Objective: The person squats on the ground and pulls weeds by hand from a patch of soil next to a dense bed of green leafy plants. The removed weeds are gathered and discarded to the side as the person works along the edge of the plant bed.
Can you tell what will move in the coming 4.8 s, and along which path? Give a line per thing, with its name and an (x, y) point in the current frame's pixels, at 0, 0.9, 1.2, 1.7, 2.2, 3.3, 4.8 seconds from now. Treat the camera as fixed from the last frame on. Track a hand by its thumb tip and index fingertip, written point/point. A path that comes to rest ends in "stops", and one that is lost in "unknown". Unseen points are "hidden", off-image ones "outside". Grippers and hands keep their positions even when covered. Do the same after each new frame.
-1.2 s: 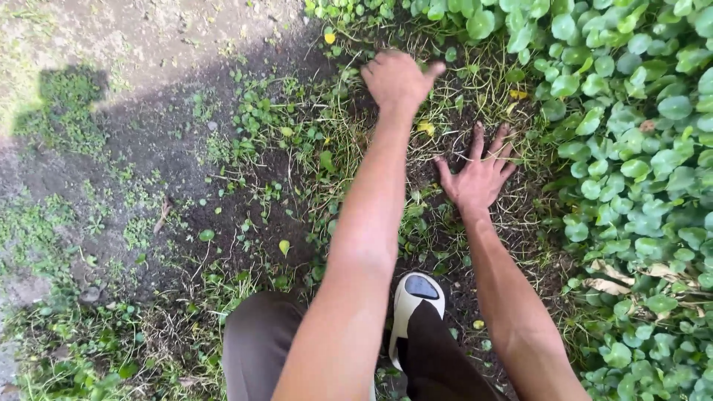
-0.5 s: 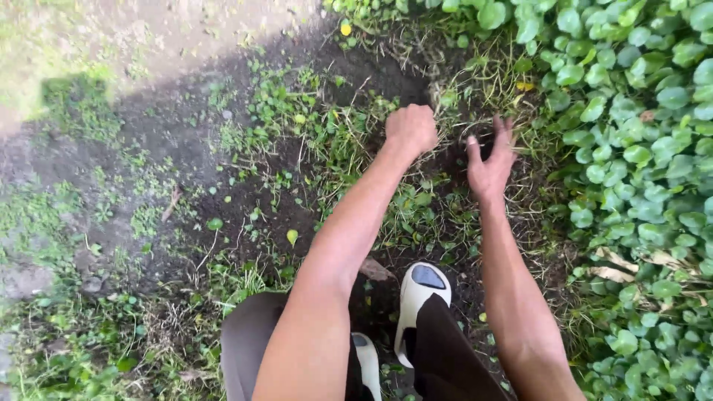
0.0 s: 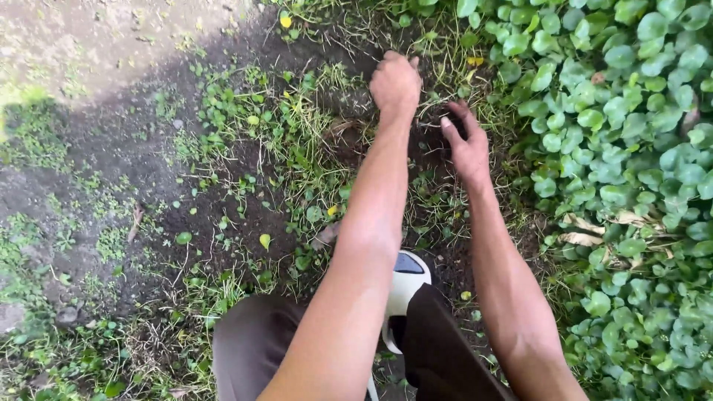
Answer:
tangled clump of weeds: (329, 117) (329, 117) (347, 111) (323, 143) (293, 154) (122, 226) (122, 226)
left hand: (417, 64)/(397, 73) (426, 92)/(410, 99) (422, 129)/(417, 130) (432, 129)/(416, 93) (342, 156)/(323, 136) (203, 141)/(198, 128) (232, 189)/(215, 172)
right hand: (444, 121)/(450, 102) (487, 123)/(484, 113) (451, 103)/(445, 91) (432, 168)/(434, 148) (351, 193)/(369, 158) (319, 217)/(319, 180) (318, 206)/(315, 177)

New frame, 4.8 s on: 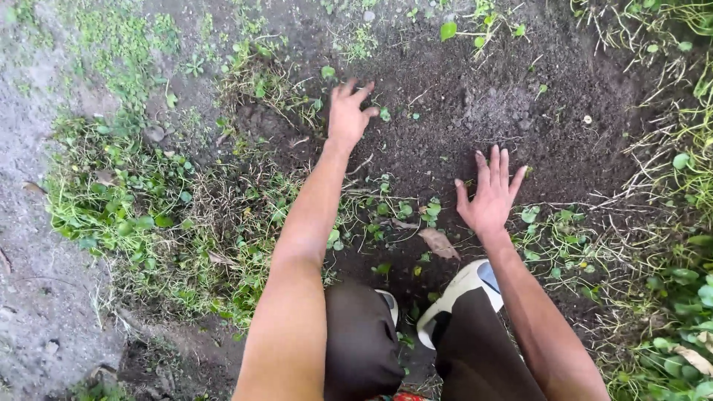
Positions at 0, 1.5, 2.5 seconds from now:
small leafy weed sprig: (468, 30) (468, 30) outside
left hand: (378, 112)/(374, 86) (340, 42)/(347, 34) (501, 40)/(510, 12)
right hand: (454, 178)/(476, 150) (475, 119)/(500, 96) (473, 117)/(498, 96)

